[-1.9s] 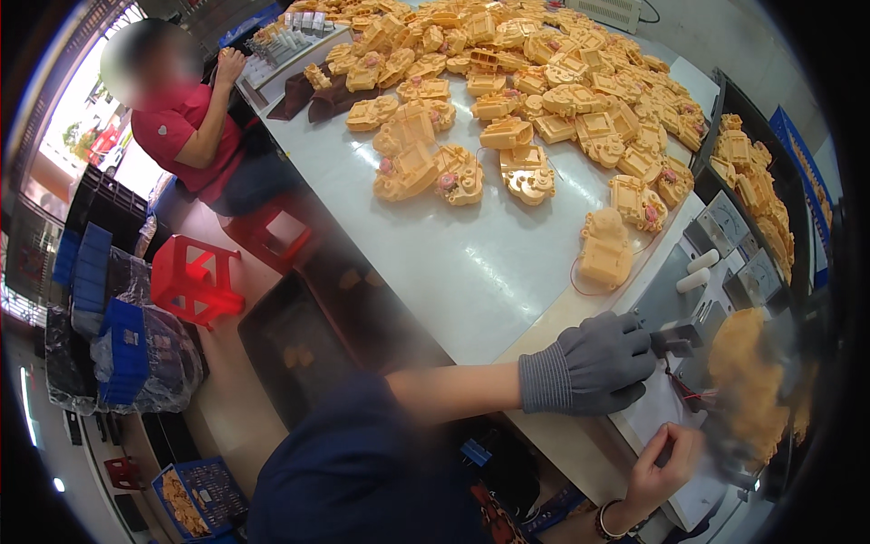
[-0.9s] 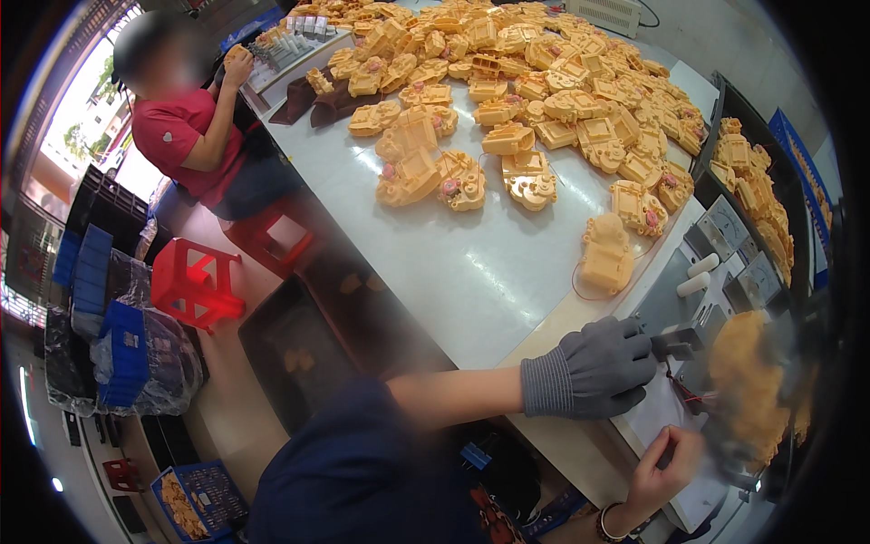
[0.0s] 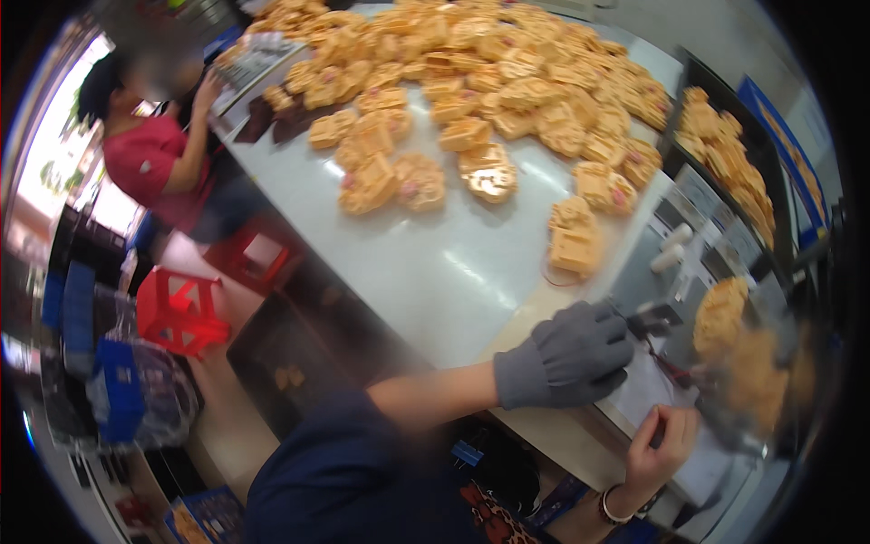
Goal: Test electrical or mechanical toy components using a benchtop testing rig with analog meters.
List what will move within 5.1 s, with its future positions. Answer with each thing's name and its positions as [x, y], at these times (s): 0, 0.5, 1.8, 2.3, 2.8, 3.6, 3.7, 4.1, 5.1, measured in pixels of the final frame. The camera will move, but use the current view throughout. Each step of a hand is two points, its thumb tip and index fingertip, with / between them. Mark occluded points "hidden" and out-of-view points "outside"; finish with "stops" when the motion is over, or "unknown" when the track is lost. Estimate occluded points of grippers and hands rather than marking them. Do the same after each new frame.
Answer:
left hand: [617, 375]/[610, 361] [591, 363]/[599, 357] [590, 361]/[599, 358] [591, 362]/[600, 358] [581, 352]/[583, 347] [599, 333]/[591, 316] stops
right hand: [657, 412]/[659, 412] [642, 412]/[649, 414] [647, 407]/[653, 408] [646, 407]/[653, 408] [639, 404]/[643, 405] [636, 379]/[637, 386] [636, 378]/[637, 385] [636, 382]/[637, 384] [628, 391]/[637, 393]

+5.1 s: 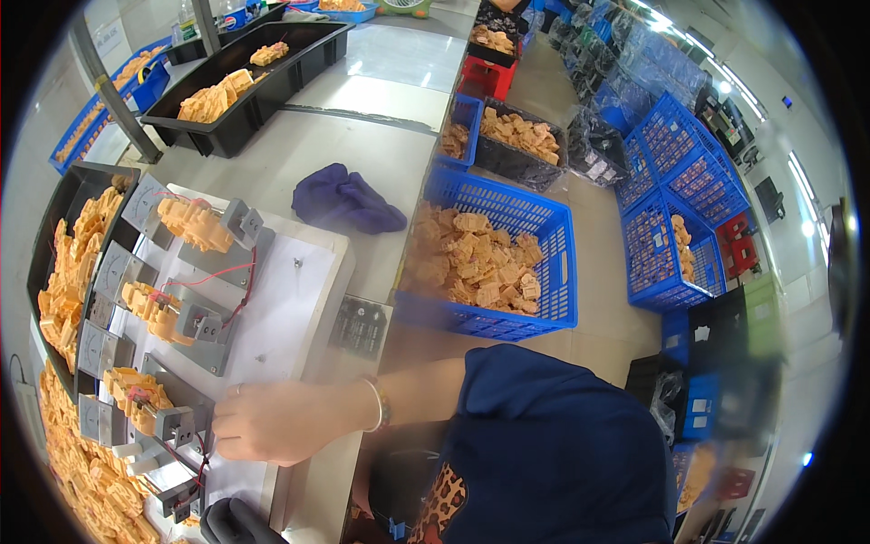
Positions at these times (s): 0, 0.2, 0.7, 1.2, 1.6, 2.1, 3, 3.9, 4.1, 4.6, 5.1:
yellow plastic toy gearbox with red wire: [137, 398] [137, 398] [137, 398] [137, 398] [137, 398] [137, 398] [137, 398] [137, 398] [137, 398] [137, 398] [107, 368]
gray spring clamp slider: [181, 432] [181, 432] [181, 432] [181, 432] [181, 432] [181, 432] [181, 432] [181, 432] [181, 432] [181, 432] [205, 438]
left hand: [230, 494]/[222, 500] [235, 505]/[234, 508] [247, 500]/[239, 503] [256, 506]/[248, 511] [236, 497]/[232, 502] [235, 496]/[231, 502] [250, 488]/[244, 493] [245, 492]/[239, 498] [246, 493]/[239, 497] [237, 498]/[229, 503] [136, 371]/[117, 357]
right hand: [253, 452]/[249, 444] [262, 454]/[253, 447] [259, 439]/[252, 438] [264, 450]/[257, 442] [256, 453]/[253, 443] [250, 453]/[253, 443] [257, 425]/[252, 420] [247, 428]/[244, 422] [248, 430]/[244, 425] [248, 441]/[218, 422] [259, 449]/[204, 425]

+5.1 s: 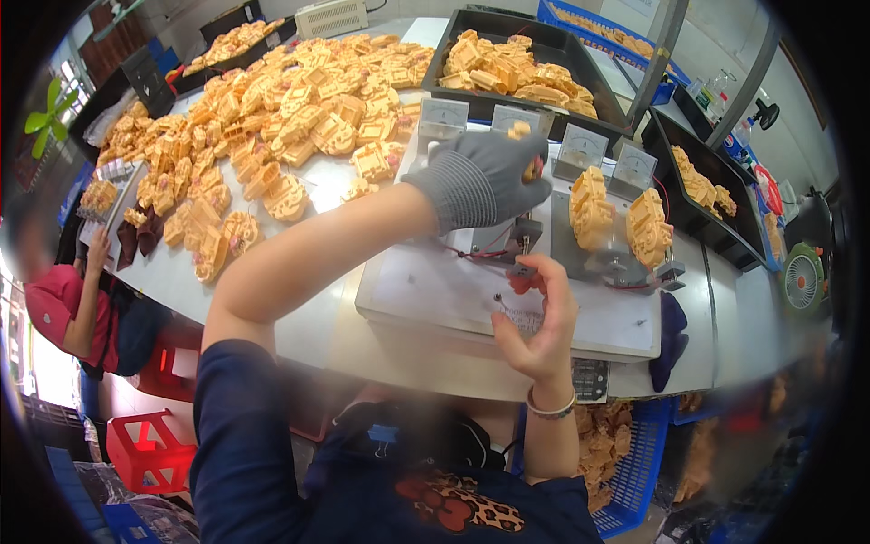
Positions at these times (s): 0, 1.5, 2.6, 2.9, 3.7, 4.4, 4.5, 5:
gray spring clamp slider: [613, 265] [613, 265] [613, 265] [613, 265] [613, 265] [613, 265] [613, 265] [607, 288]
gray spring clamp slider: [522, 268] [523, 248] stops
left hand: [540, 186]/[534, 159] [414, 286]/[411, 280] [419, 289]/[416, 280] [419, 292]/[415, 280] [416, 288]/[413, 280] [412, 285]/[408, 280] [413, 284]/[410, 276] [593, 248]/[586, 197]
right hand: [498, 313]/[519, 262] [578, 322]/[582, 315] [584, 320]/[587, 309] [583, 320]/[586, 312] [585, 315]/[586, 304] [588, 317]/[601, 299] [595, 315]/[621, 280] [597, 322]/[613, 277]

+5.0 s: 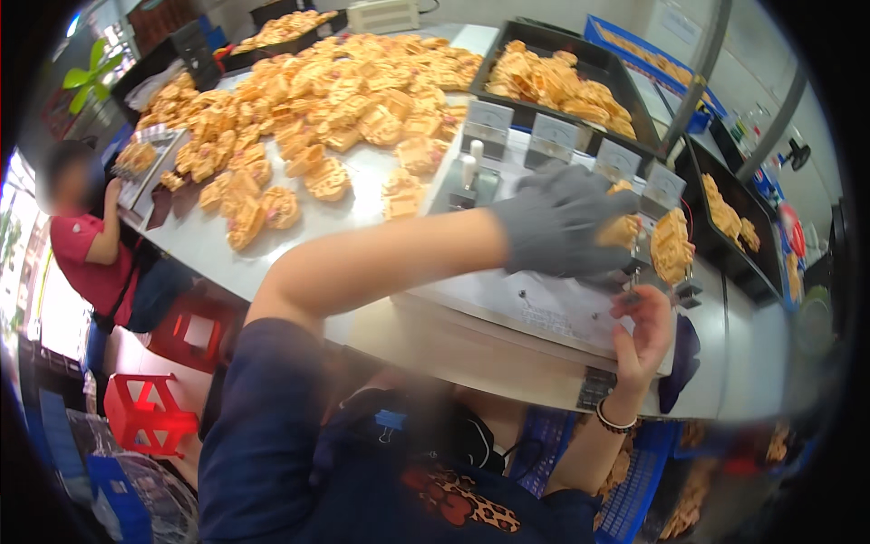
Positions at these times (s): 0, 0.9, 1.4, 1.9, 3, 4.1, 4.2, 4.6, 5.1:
yellow plastic toy gearbox with red wire: [618, 218] [632, 193] [468, 231] [410, 247] [409, 263] [420, 262] [421, 261] [417, 259] [411, 263]
gray spring clamp slider: [627, 296] [624, 298] [629, 272] [629, 272] [637, 297] stops
left hand: [617, 256]/[615, 208] [647, 226]/[632, 202] [446, 224]/[458, 221] [409, 274]/[385, 231] [390, 269]/[381, 255] [376, 264]/[393, 261] [378, 266]/[396, 262] [385, 272]/[386, 270] [376, 274]/[376, 282]
right hand: [614, 331]/[633, 289] [611, 332]/[628, 288] [612, 337]/[631, 291] [623, 313]/[636, 280] [620, 327]/[637, 294] stops

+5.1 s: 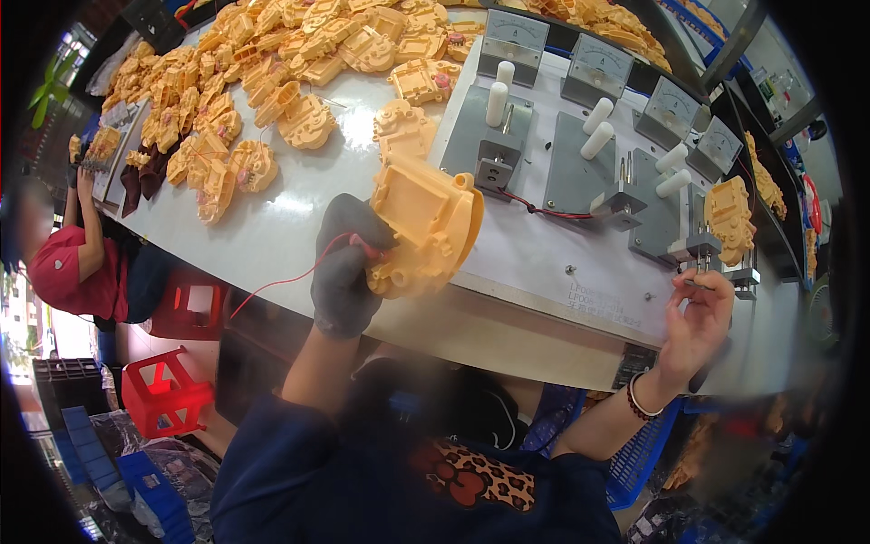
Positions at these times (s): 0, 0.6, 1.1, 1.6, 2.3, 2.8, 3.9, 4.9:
yellow plastic toy gearbox with red wire: [423, 227] [435, 230] [436, 233] [445, 235] [450, 236] [447, 233] [423, 249] [678, 189]
gray spring clamp slider: [699, 283] [702, 281] [702, 283] [703, 283] [705, 282] [704, 281] [696, 283] [701, 258]
left hand: [378, 249]/[378, 258] [379, 276]/[383, 253] [389, 278]/[385, 263] [410, 273]/[408, 271] [420, 268]/[419, 272] [412, 271]/[417, 274] [381, 257]/[388, 217] [728, 183]/[714, 143]

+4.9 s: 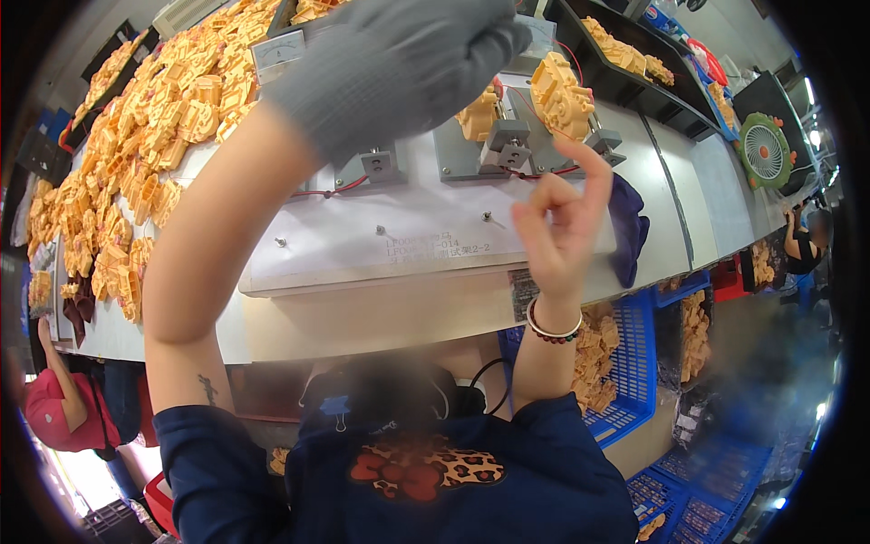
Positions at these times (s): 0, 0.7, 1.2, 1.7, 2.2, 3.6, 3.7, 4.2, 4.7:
yellow plastic toy gearbox with red wire: [478, 112] [478, 112] [478, 112] [478, 112] [478, 112] hidden hidden [259, 458] [280, 460]
gray spring clamp slider: [513, 152] [513, 152] [513, 152] [513, 152] [513, 152] [518, 176] [519, 161] hidden hidden
left hand: [494, 58]/[475, 33] [318, 253]/[314, 242] [319, 262]/[315, 250] [319, 263]/[316, 249] [320, 261]/[316, 249] [400, 28]/[388, 42] [268, 81]/[279, 83] [252, 453]/[252, 451] [275, 456]/[274, 457]
right hand: [507, 213]/[525, 169] [492, 230]/[506, 230] [506, 230]/[511, 229] [506, 228]/[513, 229] [505, 220]/[514, 225] [505, 210]/[520, 155] [510, 202]/[528, 136] [523, 180]/[557, 122] [536, 182]/[564, 123]

